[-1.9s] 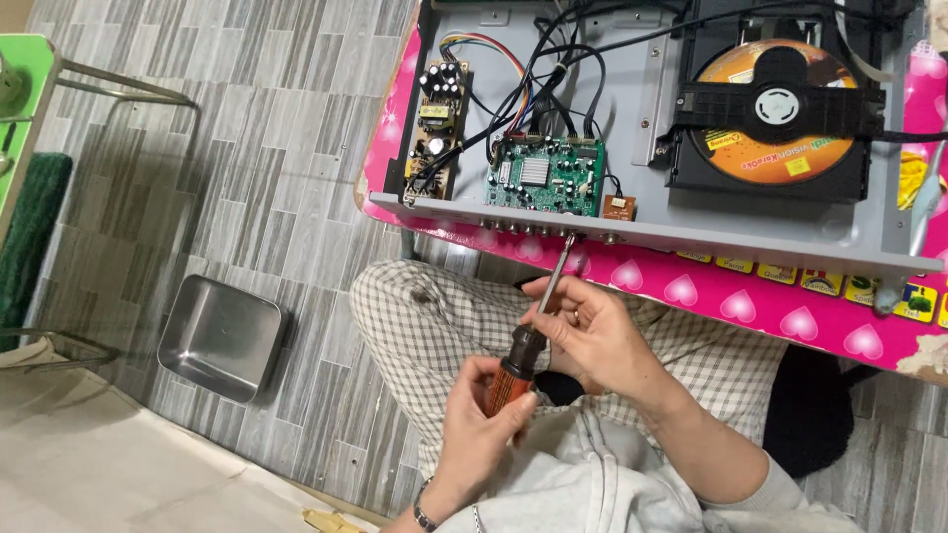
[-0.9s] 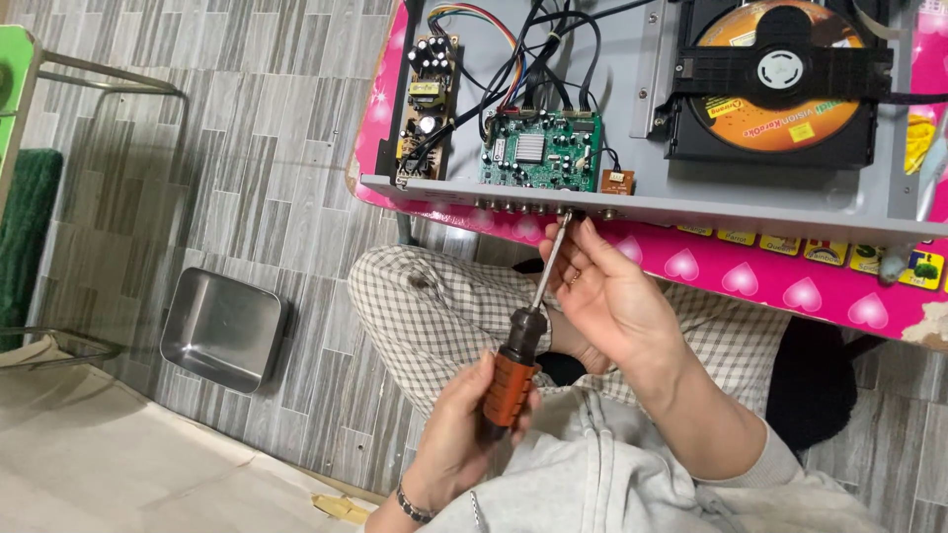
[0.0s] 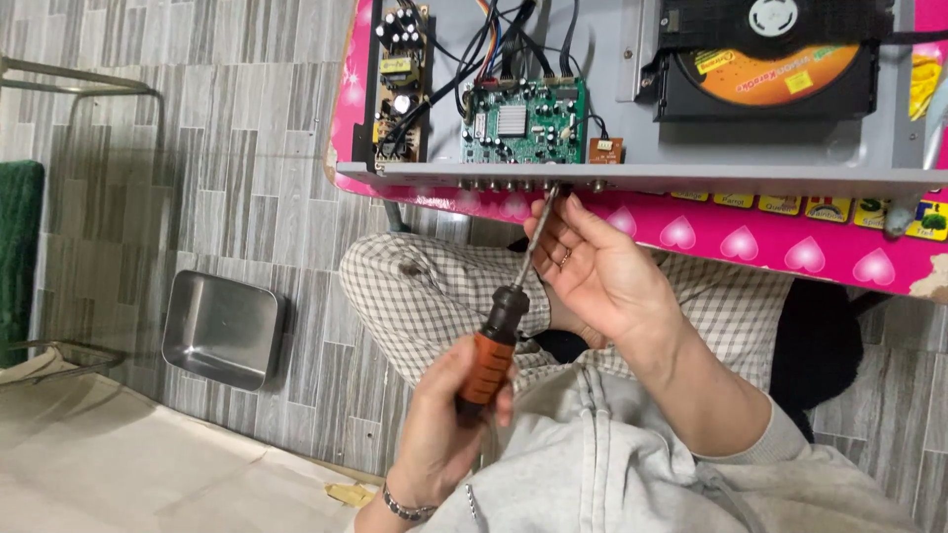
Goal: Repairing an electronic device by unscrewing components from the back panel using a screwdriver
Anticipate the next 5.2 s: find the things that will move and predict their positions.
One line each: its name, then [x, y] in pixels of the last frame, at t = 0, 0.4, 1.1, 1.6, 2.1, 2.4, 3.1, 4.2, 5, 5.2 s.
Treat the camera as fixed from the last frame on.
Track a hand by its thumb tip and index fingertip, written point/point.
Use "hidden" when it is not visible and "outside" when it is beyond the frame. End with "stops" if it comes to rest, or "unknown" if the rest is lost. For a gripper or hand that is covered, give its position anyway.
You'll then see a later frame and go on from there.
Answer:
orange and black screwdriver: [508, 309] [501, 309] [508, 319] [546, 352] [550, 362] [529, 346] [519, 369] [502, 311] stops
left hand: [464, 346]/[498, 344] [457, 337]/[495, 339] [476, 359]/[494, 360] [514, 386]/[515, 392] [509, 394]/[551, 374] [501, 375]/[525, 366] [489, 403]/[503, 388] [512, 378]/[473, 329] [505, 365]/[503, 333] [498, 355]/[501, 331]
right hand: [575, 204]/[548, 204] [574, 204]/[545, 203] [575, 205]/[548, 207] [642, 243]/[618, 233] outside outside [783, 272]/[791, 255] [509, 254]/[488, 236] stops

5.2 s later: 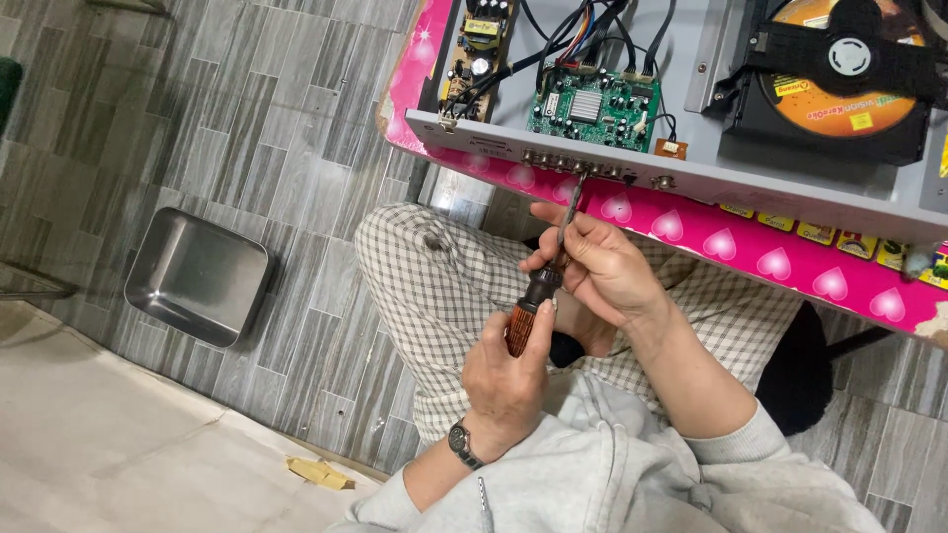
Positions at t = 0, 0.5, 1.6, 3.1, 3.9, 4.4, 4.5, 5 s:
left hand: [531, 329]/[546, 302] [543, 336]/[523, 294] [521, 309]/[534, 304] [522, 302]/[547, 295] [557, 307]/[523, 271] [535, 291]/[535, 285] [520, 285]/[529, 290] [540, 326]/[527, 292]
right hand: [564, 233]/[536, 210] [552, 230]/[532, 205] [636, 159]/[634, 146] [636, 154]/[635, 149] [634, 150]/[632, 148] [594, 177]/[562, 180] [569, 250]/[540, 244] [563, 242]/[548, 235]

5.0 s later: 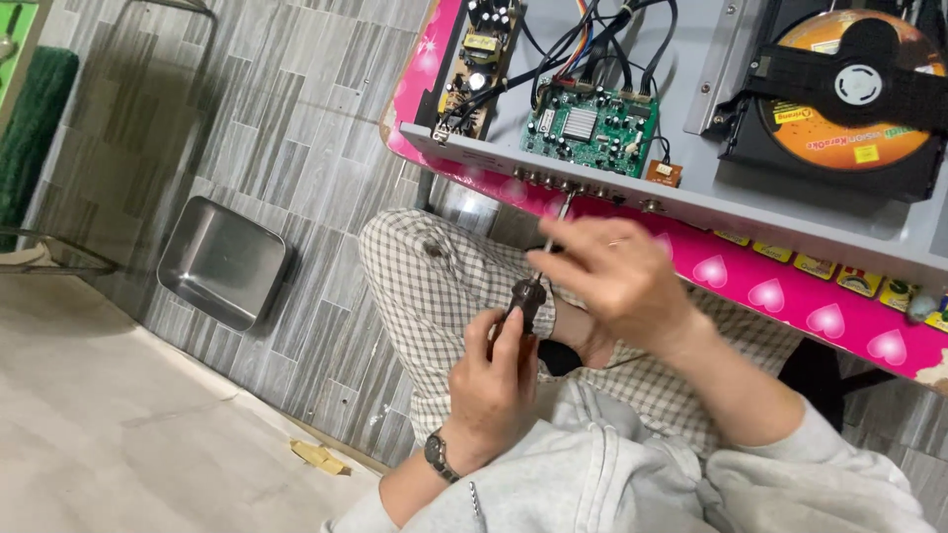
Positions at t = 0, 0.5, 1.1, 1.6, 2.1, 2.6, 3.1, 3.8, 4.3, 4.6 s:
orange and black screwdriver: [529, 296] [516, 286] [516, 290] [507, 290] [510, 292] [522, 295] [507, 289] [519, 291] stops
left hand: [528, 342]/[515, 308] [521, 320]/[491, 287] [524, 324]/[493, 293] [529, 324]/[483, 296] [511, 334]/[489, 301] [519, 330]/[507, 314] [517, 323]/[489, 295] [491, 294]/[536, 315] [503, 305]/[524, 310] [503, 307]/[522, 308]
right hand: [552, 261]/[537, 254] [634, 188]/[629, 165] [629, 179]/[630, 172] [627, 185]/[628, 176] [626, 183]/[628, 175] [629, 180]/[631, 172] [626, 183]/[630, 172] [630, 172]/[633, 161] [635, 178]/[637, 165] [629, 188]/[633, 170]

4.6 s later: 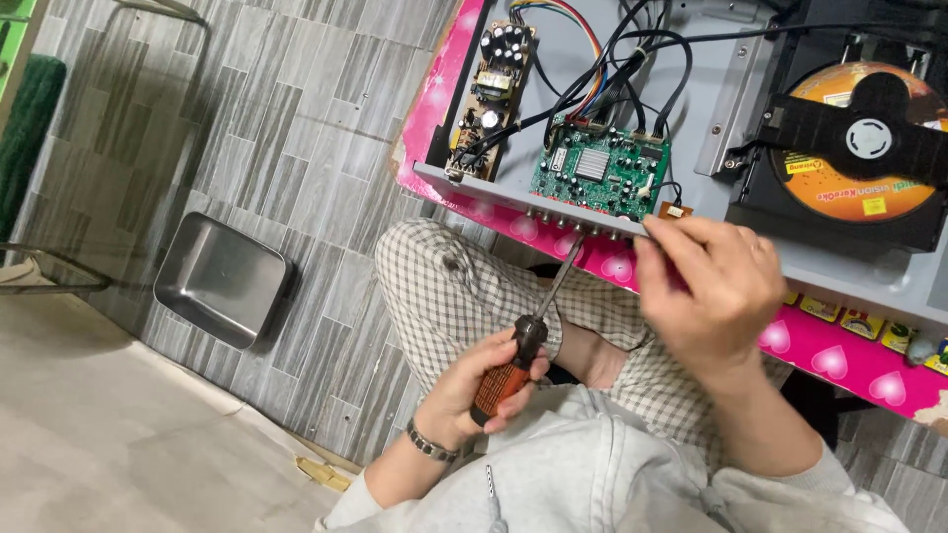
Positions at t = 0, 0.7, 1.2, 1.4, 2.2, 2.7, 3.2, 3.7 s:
left hand: [516, 351]/[534, 351] [538, 383]/[520, 360] [523, 379]/[512, 361] [499, 364]/[513, 354] [492, 362]/[526, 377] [543, 416]/[517, 366] [510, 378]/[514, 368] [485, 353]/[512, 344]
right hand: [641, 243]/[646, 229] [546, 349]/[529, 314] [536, 353]/[526, 313] [535, 350]/[518, 311] [534, 355]/[519, 309] [524, 357]/[527, 312] [530, 361]/[522, 313] [540, 362]/[528, 310]

